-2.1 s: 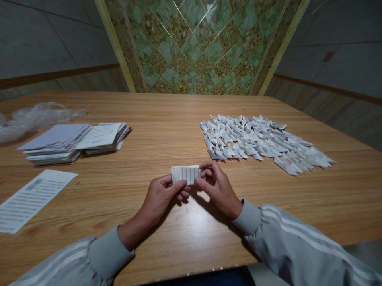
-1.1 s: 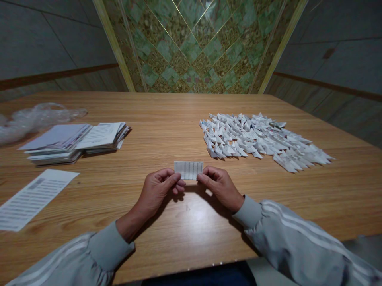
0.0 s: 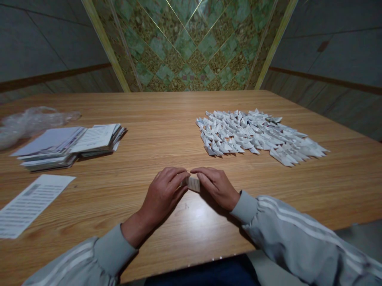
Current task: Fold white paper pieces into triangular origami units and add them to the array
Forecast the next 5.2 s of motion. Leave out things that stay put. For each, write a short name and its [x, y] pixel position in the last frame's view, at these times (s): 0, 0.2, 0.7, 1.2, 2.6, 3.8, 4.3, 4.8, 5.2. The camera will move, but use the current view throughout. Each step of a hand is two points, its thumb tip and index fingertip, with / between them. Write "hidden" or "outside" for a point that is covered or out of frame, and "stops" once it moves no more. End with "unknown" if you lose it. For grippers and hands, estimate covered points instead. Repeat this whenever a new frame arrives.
left hand: [187, 185]/[190, 176] [187, 185]/[190, 177] [186, 186]/[190, 179] [184, 193]/[187, 198] [185, 193]/[180, 197] [186, 191]/[184, 195] [186, 197]/[190, 194] [180, 202]/[192, 196] [177, 203]/[194, 196]
right hand: [196, 177]/[188, 173] [199, 174]/[191, 171] [201, 175]/[193, 168] [206, 174]/[199, 174] [192, 194]/[198, 193] [194, 198]/[197, 190] [201, 192]/[199, 193] [198, 185]/[203, 186] [196, 186]/[203, 184]

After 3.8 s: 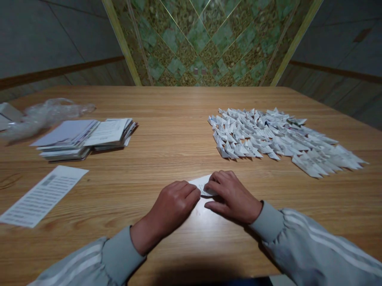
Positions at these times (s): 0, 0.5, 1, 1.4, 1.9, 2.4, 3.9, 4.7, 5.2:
left hand: [198, 196]/[195, 199] [198, 203]/[202, 199] [191, 207]/[204, 202] [188, 207]/[205, 202] [186, 212]/[206, 204] [189, 208]/[206, 203] [199, 190]/[201, 179] [205, 190]/[204, 188] [197, 182]/[196, 180]
right hand: [206, 204]/[208, 195] [214, 198]/[211, 199] [211, 190]/[215, 191] [208, 190]/[215, 189] [207, 189]/[214, 189] [210, 188]/[210, 171] [203, 193]/[208, 185] [209, 179]/[211, 182] [209, 186]/[211, 185]

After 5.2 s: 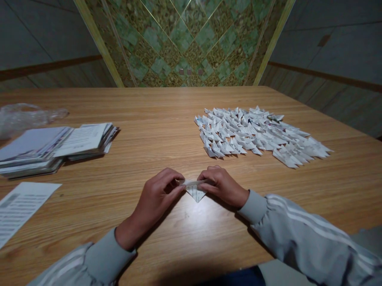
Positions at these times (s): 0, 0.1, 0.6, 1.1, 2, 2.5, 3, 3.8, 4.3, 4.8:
small folded white printed paper: [195, 189] [194, 189] [195, 191] [195, 191] [194, 203] [195, 204] [194, 204] [196, 203] stops
left hand: [184, 185]/[183, 182] [184, 185]/[183, 184] [185, 185]/[184, 190] [184, 186]/[183, 190] [189, 194]/[190, 192] [192, 202]/[190, 196] [185, 201]/[185, 205] [188, 207]/[197, 198] [165, 215]/[178, 205] [185, 200]/[184, 194]
right hand: [197, 187]/[199, 186] [197, 187]/[198, 186] [195, 187]/[194, 179] [195, 183]/[195, 182] [193, 191]/[194, 192] [198, 201]/[198, 195] [200, 195]/[201, 198] [205, 204]/[197, 199] [210, 198]/[205, 199] [209, 198]/[211, 202]

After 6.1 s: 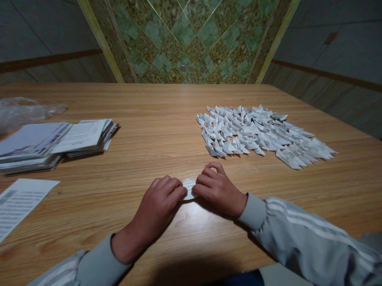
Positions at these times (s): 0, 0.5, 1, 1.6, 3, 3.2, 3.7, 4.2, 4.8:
small folded white printed paper: [189, 190] [190, 188] [190, 187] [190, 187] [194, 187] [194, 186] [192, 187] [189, 187] [192, 182]
left hand: [184, 195]/[183, 200] [184, 196]/[182, 198] [181, 192]/[178, 197] [181, 192]/[176, 196] [182, 192]/[190, 184] [184, 198]/[198, 193] [180, 199]/[195, 194] [174, 201]/[182, 194] [189, 189]/[190, 185]
right hand: [193, 189]/[197, 193] [199, 193]/[201, 193] [200, 188]/[207, 189] [200, 188]/[207, 187] [202, 187]/[205, 185] [204, 185]/[205, 182] [203, 193]/[207, 199] [199, 193]/[204, 196] [195, 184]/[198, 187]

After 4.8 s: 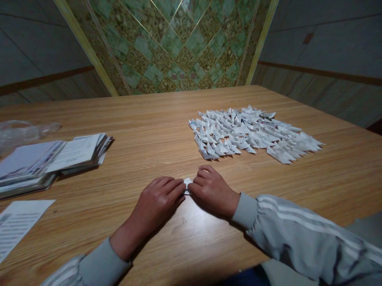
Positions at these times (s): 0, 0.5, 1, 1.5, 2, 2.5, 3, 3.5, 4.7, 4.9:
small folded white printed paper: [187, 187] [183, 189] [187, 177] [178, 184] [180, 186] [188, 195] [185, 188] [183, 186] [179, 194] [177, 193]
left hand: [184, 194]/[185, 190] [178, 190]/[177, 191] [167, 184]/[171, 184] [182, 189]/[182, 193] [181, 189]/[181, 194] [187, 196]/[186, 197] [184, 195]/[182, 179] [184, 191]/[179, 172] [177, 192]/[177, 188] [174, 192]/[178, 190]
right hand: [190, 188]/[194, 191] [185, 192]/[190, 192] [193, 176]/[190, 180] [181, 198]/[180, 192] [181, 195]/[180, 183] [183, 191]/[183, 182] [190, 195]/[178, 175] [186, 193]/[179, 168] [188, 192]/[180, 190] [189, 188]/[183, 182]

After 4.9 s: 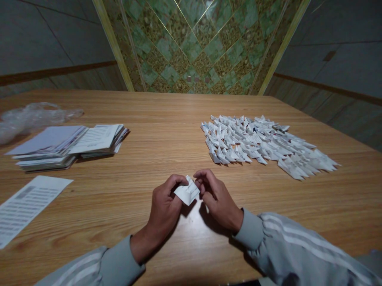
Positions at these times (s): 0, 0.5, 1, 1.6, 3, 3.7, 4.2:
small folded white printed paper: [187, 191] [195, 196] [195, 194] [196, 185] [198, 180] [197, 182] [194, 178]
left hand: [184, 190]/[189, 188] [192, 191]/[194, 184] [195, 187]/[194, 191] [195, 188]/[191, 190] [195, 188]/[190, 186] [193, 186]/[189, 188] [190, 182]/[186, 183]
right hand: [200, 188]/[194, 181] [197, 181]/[200, 187] [197, 182]/[198, 188] [202, 178]/[201, 174] [196, 186]/[197, 166] [193, 189]/[200, 185] [192, 188]/[191, 190]

